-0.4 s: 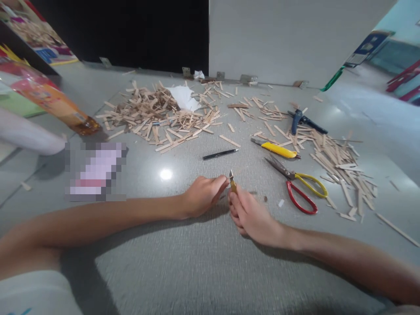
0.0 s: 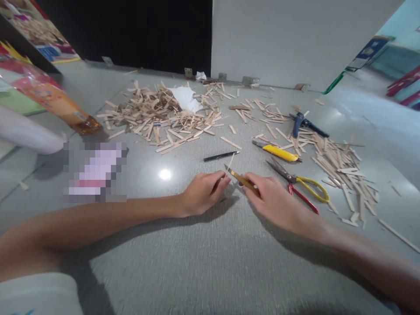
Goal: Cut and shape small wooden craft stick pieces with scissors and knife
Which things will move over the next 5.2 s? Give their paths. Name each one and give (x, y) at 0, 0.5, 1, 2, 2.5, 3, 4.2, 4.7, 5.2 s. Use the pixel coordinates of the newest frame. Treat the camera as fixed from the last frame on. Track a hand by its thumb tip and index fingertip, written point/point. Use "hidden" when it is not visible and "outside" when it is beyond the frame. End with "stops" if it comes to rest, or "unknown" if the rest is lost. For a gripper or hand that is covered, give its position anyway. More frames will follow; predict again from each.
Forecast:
slim yellow craft knife: (245, 182) (251, 181) (244, 183) (251, 180) (240, 185) hidden (246, 182) (245, 189) (261, 173)
wooden craft stick: (230, 165) (236, 168) (234, 167) (234, 171) (236, 171) (228, 178) (237, 168) (231, 182) (235, 184)
left hand: (228, 176)/(225, 188) (230, 180)/(228, 192) (229, 181)/(221, 194) (227, 180)/(229, 186) (221, 182)/(221, 190) (219, 185)/(221, 193) (238, 182)/(235, 177) (241, 198)/(230, 190) (237, 177)/(233, 186)
right hand: (242, 187)/(245, 192) (246, 185)/(249, 202) (234, 191)/(240, 204) (247, 183)/(255, 198) (228, 190)/(238, 201) unknown

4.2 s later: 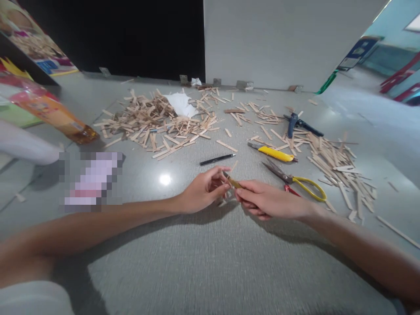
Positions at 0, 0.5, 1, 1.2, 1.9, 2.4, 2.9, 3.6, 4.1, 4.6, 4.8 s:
slim yellow craft knife: (236, 185) (235, 192) (253, 174) (248, 178) stops
scissors with red and yellow handles: (292, 182) (292, 182) (292, 182) (292, 182) (304, 187) hidden (275, 231) (276, 233) (273, 234) (270, 233) (269, 232)
wooden craft stick: (232, 171) (226, 185) (230, 186) (226, 186) (229, 162) (257, 137) (273, 194) (279, 206) (278, 205) (271, 203) (270, 202)
left hand: (232, 184)/(231, 180) (236, 200)/(226, 193) (231, 179)/(229, 188) (230, 180)/(227, 184) (232, 166)/(228, 181) (243, 149)/(245, 170) (259, 195)/(248, 215) (264, 213)/(249, 234) (263, 212)/(250, 236) (261, 208)/(252, 229) (259, 207)/(252, 228)
right hand: (229, 193)/(239, 203) (237, 194)/(253, 203) (255, 169)/(248, 168) (268, 169)/(268, 173) (306, 197)/(306, 197) (287, 234)/(257, 227) (268, 250)/(247, 234) (263, 244)/(243, 233) (259, 240)/(256, 250) unknown

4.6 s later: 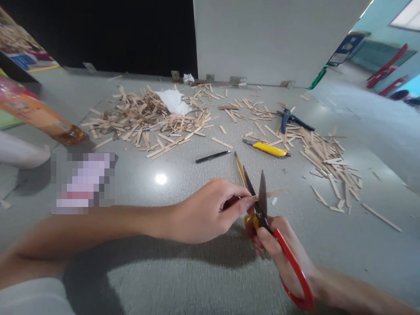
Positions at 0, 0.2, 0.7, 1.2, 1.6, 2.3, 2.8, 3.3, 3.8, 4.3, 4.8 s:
wooden craft stick: (266, 196) (264, 196) (261, 191) (263, 194) (264, 194) (270, 196) (265, 195) (263, 194) (262, 187) (251, 157) (252, 159)
left hand: (256, 201)/(248, 222) (255, 201)/(249, 221) (253, 191)/(248, 214) (256, 196)/(248, 218) (256, 196)/(247, 220) (256, 203)/(247, 226) (255, 203)/(253, 226) (251, 202)/(238, 222) (247, 187)/(233, 211) (237, 163)/(236, 185) (240, 166)/(239, 188)

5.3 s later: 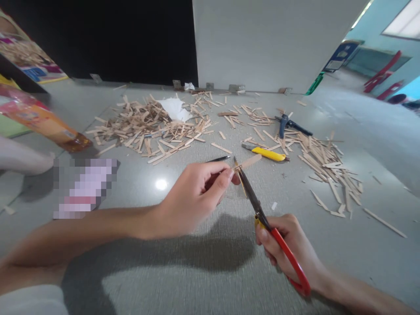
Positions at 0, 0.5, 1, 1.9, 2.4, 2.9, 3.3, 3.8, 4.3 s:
scissors with red and yellow handles: (264, 220) (264, 221) (264, 220) (262, 220) (262, 219) (267, 216) (259, 219) (258, 223) (261, 230)
wooden craft stick: (247, 164) (246, 164) (241, 165) (238, 163) (239, 165) (235, 167) (233, 152) (233, 156) (256, 193)
left hand: (235, 170)/(234, 192) (231, 172)/(218, 195) (225, 174)/(212, 193) (228, 170)/(232, 182) (223, 170)/(228, 182) (219, 166)/(225, 174) (220, 157)/(220, 169) (231, 165)/(216, 179) (248, 195)/(234, 212)
right hand: (250, 226)/(270, 250) (251, 226)/(270, 252) (254, 222)/(271, 255) (255, 222)/(269, 252) (252, 221)/(271, 253) (258, 214)/(269, 257) (259, 229)/(252, 245) (262, 235)/(254, 251) (262, 251)/(244, 246)

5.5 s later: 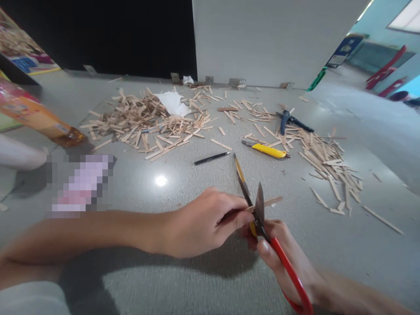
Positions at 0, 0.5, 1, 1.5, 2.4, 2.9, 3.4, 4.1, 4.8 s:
scissors with red and yellow handles: (262, 231) (262, 232) (263, 232) (262, 234) (261, 237) (263, 226) (264, 227) (265, 227) (263, 221)
wooden craft stick: (265, 204) (258, 202) (254, 205) (268, 202) (267, 210) (255, 164) (253, 163) (255, 165) (239, 162)
left hand: (253, 216)/(242, 237) (257, 213)/(236, 235) (257, 213)/(237, 235) (253, 206)/(237, 233) (254, 219)/(246, 245) (243, 174)/(234, 204) (239, 176)/(232, 204) (241, 176)/(234, 203) (228, 174)/(215, 197)
right hand: (257, 245)/(246, 249) (259, 242)/(254, 251) (260, 241)/(253, 252) (272, 271)/(226, 234) (261, 266)/(239, 250) (266, 246)/(243, 240) (256, 246)/(259, 252) (254, 241)/(271, 253) (249, 231)/(276, 250)

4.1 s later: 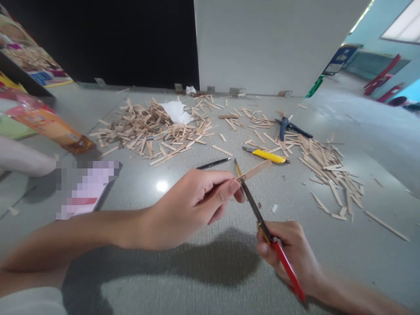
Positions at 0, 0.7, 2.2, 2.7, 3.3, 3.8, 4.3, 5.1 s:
wooden craft stick: (254, 171) (239, 168) (240, 164) (239, 165) (238, 169) (239, 169) (236, 167) (233, 164)
left hand: (242, 181)/(236, 207) (230, 179)/(217, 201) (234, 183)/(237, 177) (231, 187)/(235, 178) (232, 193)/(233, 182) (235, 194)/(236, 185) (236, 189)/(243, 184) (237, 175)/(239, 175)
right hand: (255, 244)/(272, 258) (250, 235)/(277, 254) (276, 235)/(266, 277) (270, 235)/(269, 281) (273, 227)/(273, 289) (258, 236)/(270, 282) (254, 232)/(278, 281) (274, 229)/(266, 273)

